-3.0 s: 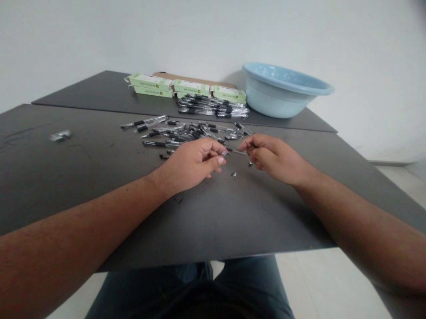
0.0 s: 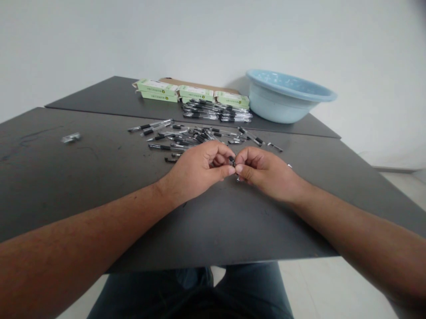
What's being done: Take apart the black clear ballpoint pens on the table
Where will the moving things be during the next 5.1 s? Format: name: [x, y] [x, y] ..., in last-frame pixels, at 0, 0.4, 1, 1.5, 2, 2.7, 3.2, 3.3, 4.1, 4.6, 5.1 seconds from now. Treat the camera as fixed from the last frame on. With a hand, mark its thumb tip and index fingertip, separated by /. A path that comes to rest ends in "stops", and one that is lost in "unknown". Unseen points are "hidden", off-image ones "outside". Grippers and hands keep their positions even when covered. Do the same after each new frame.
clear pen cap with black clip: [233, 162] [233, 162] [234, 164] [237, 162] [236, 162] [238, 164] [237, 164] [238, 164] [238, 166] [237, 167] [243, 170]
left hand: [235, 171]/[234, 161] [234, 169]/[239, 159] [233, 168]/[235, 161] [230, 167]/[239, 162] [227, 168]/[239, 161] [229, 170]/[240, 163] [229, 168]/[239, 163] [229, 167]/[239, 161] [230, 171]/[237, 164] [226, 170]/[233, 167] [218, 157]/[221, 157]
right hand: [234, 168]/[238, 170] [234, 167]/[238, 167] [238, 166]/[239, 165] [241, 167]/[238, 159] [242, 164]/[240, 162] [243, 167]/[241, 164] [243, 166]/[240, 164] [243, 166]/[240, 163] [242, 169]/[238, 166] [238, 171]/[235, 167] [248, 170]/[245, 169]

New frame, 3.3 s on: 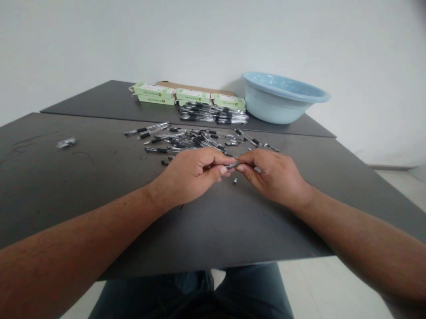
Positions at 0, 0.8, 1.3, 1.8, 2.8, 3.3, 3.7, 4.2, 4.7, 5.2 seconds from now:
clear pen cap with black clip: [232, 166] [232, 167] [231, 168] [239, 171] stops
thin pen ink refill: hidden hidden hidden [237, 158] [237, 158] [236, 158] [236, 156] [250, 158] [265, 150] [226, 156]
left hand: [225, 169]/[235, 163] [226, 172]/[233, 166] [222, 171]/[229, 168] [215, 159]/[217, 159] [214, 157]/[215, 157] [214, 158]/[216, 158] [214, 158]/[215, 158] [214, 158]/[215, 158] [214, 159]/[215, 156] [218, 155]/[219, 147]
right hand: [239, 167]/[236, 165] [238, 170]/[234, 168] [235, 172]/[231, 168] [245, 171]/[242, 171] [265, 142]/[262, 139] [246, 159]/[244, 157] [246, 158]/[246, 160] [262, 159]/[263, 162] [273, 152]/[272, 155] [249, 166]/[251, 168]

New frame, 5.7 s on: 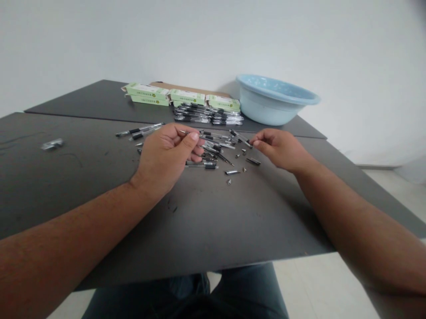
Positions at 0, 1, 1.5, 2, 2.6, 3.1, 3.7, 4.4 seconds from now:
clear pen barrel with black grip: [248, 143] [253, 130] [263, 126] [283, 118] [238, 152] stops
right hand: [255, 144]/[252, 145] [262, 138]/[258, 135] unknown

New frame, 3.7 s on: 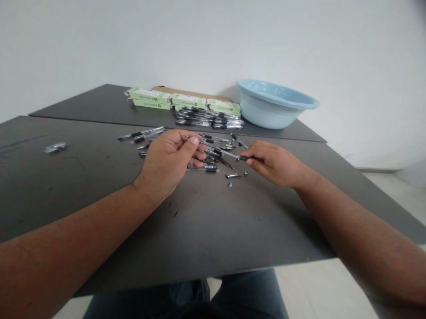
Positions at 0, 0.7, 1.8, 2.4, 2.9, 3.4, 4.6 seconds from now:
clear pen barrel with black grip: [238, 157] [238, 157] [230, 171] stops
left hand: [201, 139]/[202, 141] [204, 143]/[206, 143] [217, 172]/[216, 173] [214, 171]/[214, 173] stops
right hand: [248, 162]/[237, 158] [248, 161]/[236, 157] [235, 175]/[230, 169] [239, 174]/[233, 171] [241, 172]/[238, 170] stops

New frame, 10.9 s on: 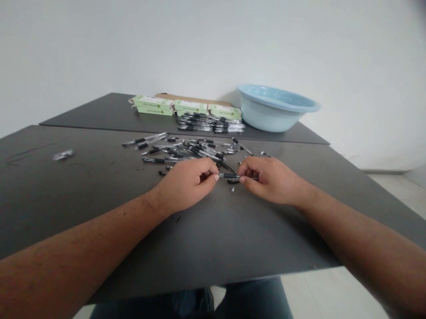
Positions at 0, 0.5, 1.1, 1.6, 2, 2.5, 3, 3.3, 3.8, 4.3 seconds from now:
clear pen barrel with black grip: [236, 176] [236, 176] [235, 177] [236, 178] [235, 177] [234, 178] [242, 169] [239, 187] [239, 177] [237, 174]
left hand: [214, 177]/[215, 180] [214, 177]/[215, 180] [215, 177]/[215, 180] [215, 178]/[215, 180] [215, 178]/[216, 180] [216, 179]/[216, 181] [214, 177]/[217, 174] [210, 173]/[212, 169] [212, 174]/[214, 171] [223, 183]/[226, 182]
right hand: [243, 179]/[239, 178] [242, 179]/[239, 181] [242, 179]/[239, 181] [241, 180]/[239, 180] [240, 181]/[239, 183] [239, 181]/[237, 182] [242, 178]/[243, 179] [240, 193]/[233, 193] [236, 184]/[233, 182] [232, 182]/[233, 180]

